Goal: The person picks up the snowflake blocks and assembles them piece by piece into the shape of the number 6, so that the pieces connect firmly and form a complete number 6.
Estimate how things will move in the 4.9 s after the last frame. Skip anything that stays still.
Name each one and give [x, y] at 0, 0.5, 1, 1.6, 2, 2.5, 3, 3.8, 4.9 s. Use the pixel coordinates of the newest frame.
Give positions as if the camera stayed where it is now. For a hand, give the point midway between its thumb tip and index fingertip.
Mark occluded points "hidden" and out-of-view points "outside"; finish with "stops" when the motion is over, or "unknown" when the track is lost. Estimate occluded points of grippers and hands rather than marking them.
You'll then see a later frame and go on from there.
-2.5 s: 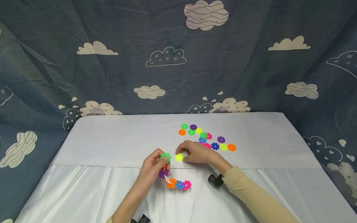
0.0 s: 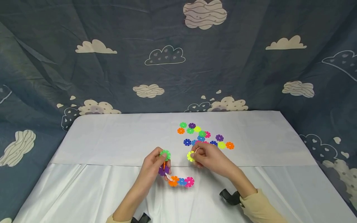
multicolored snowflake block chain: [170, 175] [172, 176] [173, 178] [172, 185] [171, 187] [175, 187] [172, 182] [168, 179] [165, 177]
yellow snowflake block: [191, 156] [196, 153] [192, 154] [182, 158] [182, 160] [182, 161] [180, 157] [174, 152] [171, 151]
left hand: [173, 156] [173, 155] [177, 157] [181, 160] [181, 162] [182, 164] [180, 161] [174, 157] [171, 155]
right hand: [196, 156] [201, 151] [198, 155] [189, 158] [187, 162] [187, 161] [193, 157] [218, 143] [232, 145]

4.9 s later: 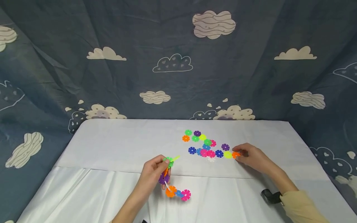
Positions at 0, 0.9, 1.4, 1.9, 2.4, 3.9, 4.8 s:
multicolored snowflake block chain: [169, 185] [169, 186] [169, 185] [169, 185] [170, 186] [179, 195] [182, 196]
yellow snowflake block: [176, 159] [176, 159] [175, 159] [176, 159] [176, 159] [187, 169] [187, 172]
orange snowflake block: [236, 155] [237, 157] [236, 159] [223, 158] [216, 161] [195, 165] [195, 168]
left hand: [176, 163] [175, 163] [175, 163] [176, 164] [176, 163] [187, 173] [189, 175]
right hand: [238, 154] [239, 157] [239, 159] [227, 157] [219, 160] [197, 164] [196, 166]

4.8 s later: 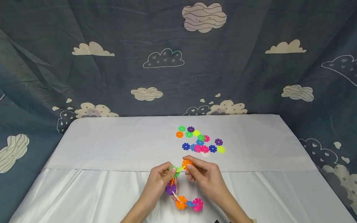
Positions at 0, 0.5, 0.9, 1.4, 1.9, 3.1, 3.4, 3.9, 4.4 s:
multicolored snowflake block chain: [176, 193] [176, 192] [177, 192] [175, 192] [170, 186] stops
yellow snowflake block: [181, 169] [182, 168] [179, 174] [175, 177] [167, 171] [165, 170] [164, 169] [162, 166] [160, 164]
orange snowflake block: [187, 165] [188, 162] [182, 166] [177, 167] [170, 163] [167, 161] [166, 161] [164, 157] [161, 155]
pink snowflake block: [205, 149] [205, 149] [205, 149] [205, 149] [205, 149] [206, 148] [209, 151] [202, 159] [194, 160]
left hand: [182, 172] [184, 168] [185, 167] [184, 167] [175, 164] [172, 163] [172, 162] [170, 158] [168, 156]
right hand: [189, 162] [191, 159] [189, 164] [189, 166] [206, 151] [211, 149] [213, 151] [207, 157] [199, 159]

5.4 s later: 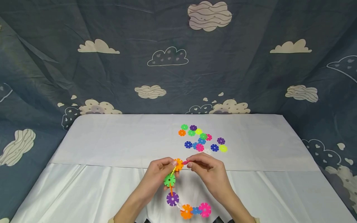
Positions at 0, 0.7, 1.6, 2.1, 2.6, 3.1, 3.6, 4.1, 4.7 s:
multicolored snowflake block chain: [175, 196] [173, 197] [174, 197] [180, 187] [176, 184] stops
orange snowflake block: [178, 165] [177, 166] [179, 167] [176, 164] [172, 163] [171, 162] [170, 162] [173, 163] [175, 166]
pink snowflake block: [186, 163] [186, 166] [185, 167] [183, 159] [178, 158] [177, 157] [177, 158] [180, 160] [184, 165]
pink snowflake block: [200, 147] [200, 147] [200, 147] [200, 147] [200, 147] [200, 147] [201, 148] [198, 153] [195, 164]
right hand: [193, 162] [192, 166] [191, 167] [196, 158] [209, 150] [204, 146] [203, 149] [201, 153] [197, 162]

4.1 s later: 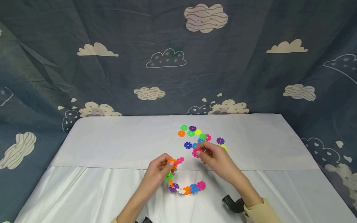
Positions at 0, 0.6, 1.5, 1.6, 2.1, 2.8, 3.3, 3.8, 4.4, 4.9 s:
multicolored snowflake block chain: [176, 184] [177, 185] [176, 187] [177, 188] [178, 194] [181, 194] stops
yellow snowflake block: [170, 172] hidden hidden hidden [171, 184] [170, 183] [168, 182] [168, 183] [170, 184] [173, 184]
orange snowflake block: [172, 164] [174, 166] [174, 165] [174, 166] [173, 177] [169, 176] [167, 176] [168, 175] [170, 176] [173, 177]
pink snowflake block: [180, 160] [183, 165] [182, 165] [182, 165] [177, 167] [170, 170] [169, 169] [169, 169] [172, 171] [175, 171]
pink snowflake block: [197, 152] [194, 163] [189, 163] [188, 163] [181, 165] [174, 162] [172, 161] [173, 161] [176, 162] [178, 163]
white snowflake block: [207, 152] [207, 152] [207, 152] [207, 152] [207, 152] [207, 152] [207, 152] [209, 154] [202, 155] [191, 160]
right hand: [201, 153] [197, 161] [192, 162] [191, 162] [189, 164] [209, 150] [211, 153] [213, 153] [207, 153] [195, 156]

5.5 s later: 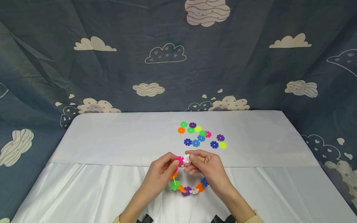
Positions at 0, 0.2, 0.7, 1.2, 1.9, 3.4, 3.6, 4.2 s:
orange snowflake block: [175, 175] [173, 175] [174, 175] [174, 176] [173, 176] [168, 175] stops
pink snowflake block: [176, 170] [174, 170] [175, 170] [175, 170] [175, 170] [169, 168] stops
pink snowflake block: [179, 162] [178, 162] [177, 162] [177, 162] [177, 163] [172, 160] stops
white snowflake block: [187, 159] [185, 159] [184, 159] [184, 158] [182, 160] [177, 157] stops
left hand: [185, 162] [184, 161] [185, 162] [184, 161] [183, 162] [178, 159] stops
right hand: [193, 154] [191, 155] [190, 155] [190, 152] [186, 156] [218, 141] [218, 143] [218, 148]

